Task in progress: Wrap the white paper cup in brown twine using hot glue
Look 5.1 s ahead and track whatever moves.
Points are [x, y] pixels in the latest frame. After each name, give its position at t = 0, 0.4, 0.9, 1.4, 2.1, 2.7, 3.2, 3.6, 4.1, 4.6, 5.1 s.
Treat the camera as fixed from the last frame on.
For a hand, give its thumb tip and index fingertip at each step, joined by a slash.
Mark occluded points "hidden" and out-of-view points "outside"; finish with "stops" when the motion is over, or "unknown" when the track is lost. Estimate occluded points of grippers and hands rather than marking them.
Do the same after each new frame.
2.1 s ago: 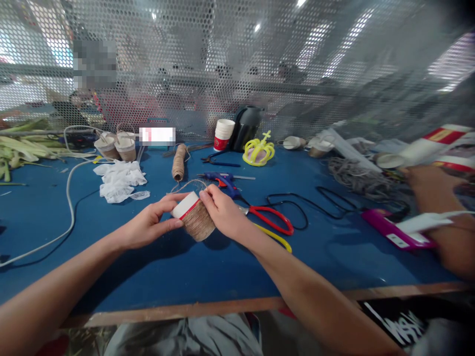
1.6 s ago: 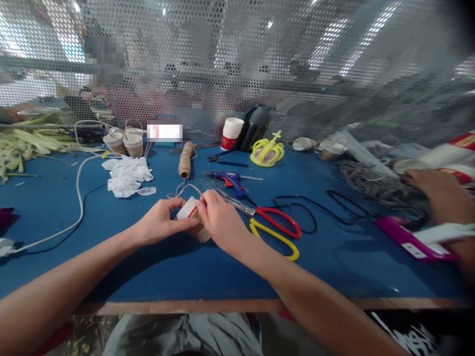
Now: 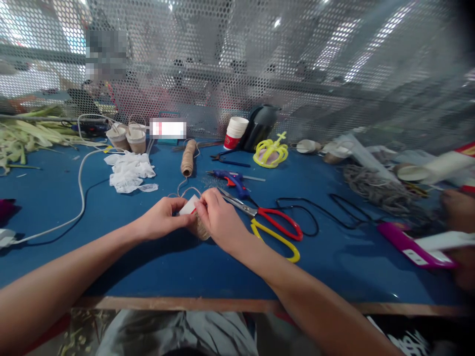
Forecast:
twine-wrapped paper cup: [196, 220] [194, 218] [202, 225] [216, 239] [210, 214] [201, 212] stops
blue hot glue gun: [234, 181] [234, 181] [234, 181] [234, 181] [236, 184] [240, 189] [234, 204] [232, 210] [236, 207] stops
brown twine strand: [191, 189] [189, 189] [178, 190] [170, 206] [181, 185] stops
left hand: [197, 216]/[192, 221] [194, 218]/[194, 220] [199, 223]/[200, 222] [208, 245]/[214, 245] [201, 217]/[198, 217] [195, 214]/[197, 214] [193, 213]/[197, 212] stops
right hand: [197, 202]/[199, 207] [194, 203]/[197, 208] [184, 198]/[186, 203] [161, 197]/[166, 199] unknown

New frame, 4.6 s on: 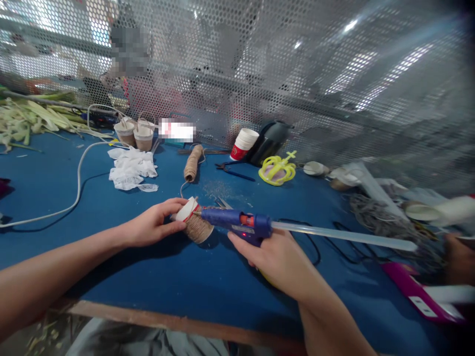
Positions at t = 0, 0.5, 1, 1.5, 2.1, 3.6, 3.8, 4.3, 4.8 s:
blue hot glue gun: [239, 222] [241, 222] [242, 219] [241, 217] [242, 215] [242, 218] [238, 224] [242, 219] [241, 210]
right hand: [235, 228]/[227, 236] [234, 229]/[229, 236] [235, 228]/[240, 243] [232, 227]/[247, 245] [233, 228]/[248, 246] [233, 229]/[244, 245] [232, 236]/[242, 254] [233, 229]/[242, 244] [232, 221]/[241, 235]

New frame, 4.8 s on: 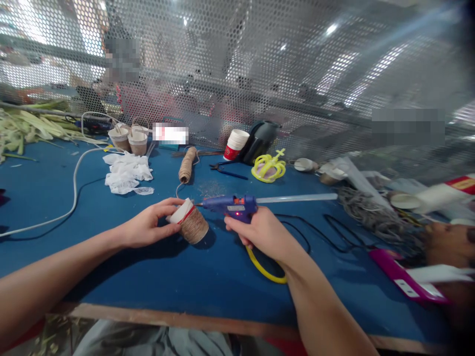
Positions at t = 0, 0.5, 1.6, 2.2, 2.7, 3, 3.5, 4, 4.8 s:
twine-wrapped paper cup: [190, 222] [186, 214] [193, 230] [195, 236] [187, 228] stops
blue hot glue gun: [233, 207] [242, 184] [235, 191] stops
brown twine strand: [177, 190] [177, 190] [183, 194] [202, 197] [209, 200] [212, 202] [209, 207] [200, 202] [201, 201]
left hand: [182, 224]/[187, 223] [178, 218]/[180, 218] [180, 234]/[186, 232] [181, 240]/[188, 240] [179, 228]/[189, 220] stops
right hand: [226, 218]/[235, 231] [236, 184]/[236, 193] [207, 191]/[195, 195] [216, 180]/[191, 195] [209, 197]/[201, 189] [211, 199]/[202, 193] [215, 201]/[202, 199] [208, 200]/[202, 190] [200, 202]/[199, 197]

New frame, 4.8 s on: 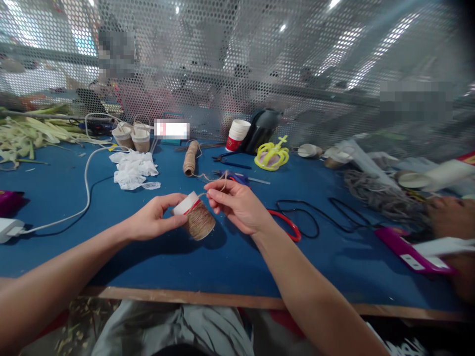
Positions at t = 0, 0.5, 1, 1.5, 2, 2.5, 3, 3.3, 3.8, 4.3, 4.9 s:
twine-wrapped paper cup: [196, 217] [197, 218] [196, 224] [196, 221] [197, 220] [197, 219] [196, 211] [196, 198] [200, 180] [185, 189] [212, 173]
brown twine strand: [209, 191] [211, 194] [211, 193] [211, 193] [211, 194] [212, 188] [208, 184] [206, 174] stops
left hand: [190, 216]/[198, 209] [189, 218]/[200, 211] [192, 222]/[201, 217] [190, 219]/[198, 214] [189, 219]/[198, 212] [188, 221]/[200, 213] [185, 214]/[196, 207] [184, 203]/[191, 196] [190, 206]/[186, 213] [197, 215]/[198, 217] [180, 190]/[181, 201]
right hand: [207, 192]/[206, 187] [210, 190]/[210, 184] [210, 191]/[210, 185] [209, 190]/[210, 184] [207, 193]/[207, 188] [203, 197]/[203, 192] [203, 190]/[200, 194] [205, 190]/[193, 195] [213, 176]/[194, 181] [196, 184]/[181, 189] [224, 170]/[211, 173]

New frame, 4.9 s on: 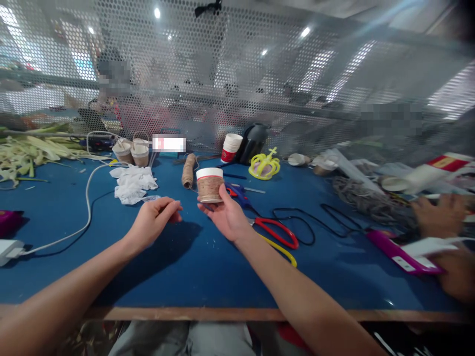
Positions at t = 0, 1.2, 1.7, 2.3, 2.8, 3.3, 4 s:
twine-wrapped paper cup: [210, 186] [191, 202] [194, 202] [199, 219] [205, 225] stops
left hand: [180, 204]/[181, 214] [163, 191]/[159, 193] [170, 193]/[174, 196] [201, 227]/[199, 220] [206, 230]/[204, 229] [201, 230]/[200, 230] [201, 230]/[201, 228]
right hand: [220, 182]/[209, 186] [190, 214]/[196, 192] [193, 214]/[197, 191] [207, 197]/[199, 195] [202, 202]/[206, 205] stops

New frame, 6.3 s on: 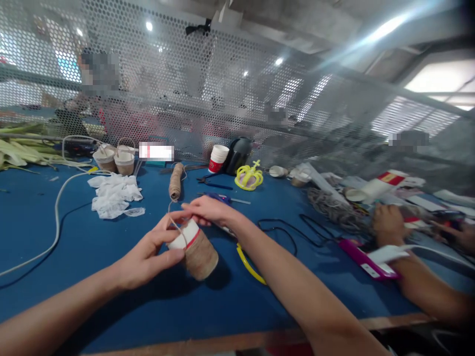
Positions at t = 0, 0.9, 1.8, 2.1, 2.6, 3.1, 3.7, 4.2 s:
twine-wrapped paper cup: [196, 250] [187, 232] stops
blue hot glue gun: [220, 199] [232, 200] [220, 231] [221, 233] [224, 228] [221, 232] [224, 228] [224, 229]
left hand: [185, 249]/[191, 255] [179, 233]/[181, 239] [179, 229]/[183, 233] [179, 230]/[185, 230] [180, 230]/[185, 233] [180, 231]/[184, 233] [180, 232]/[183, 237] [179, 233]/[179, 242]
right hand: [183, 208]/[190, 218] [218, 215]/[215, 216] [213, 243]/[218, 248] [213, 243]/[217, 248] [215, 240]/[219, 247] [214, 243]/[218, 249] [218, 242]/[229, 260] [217, 238]/[225, 253]

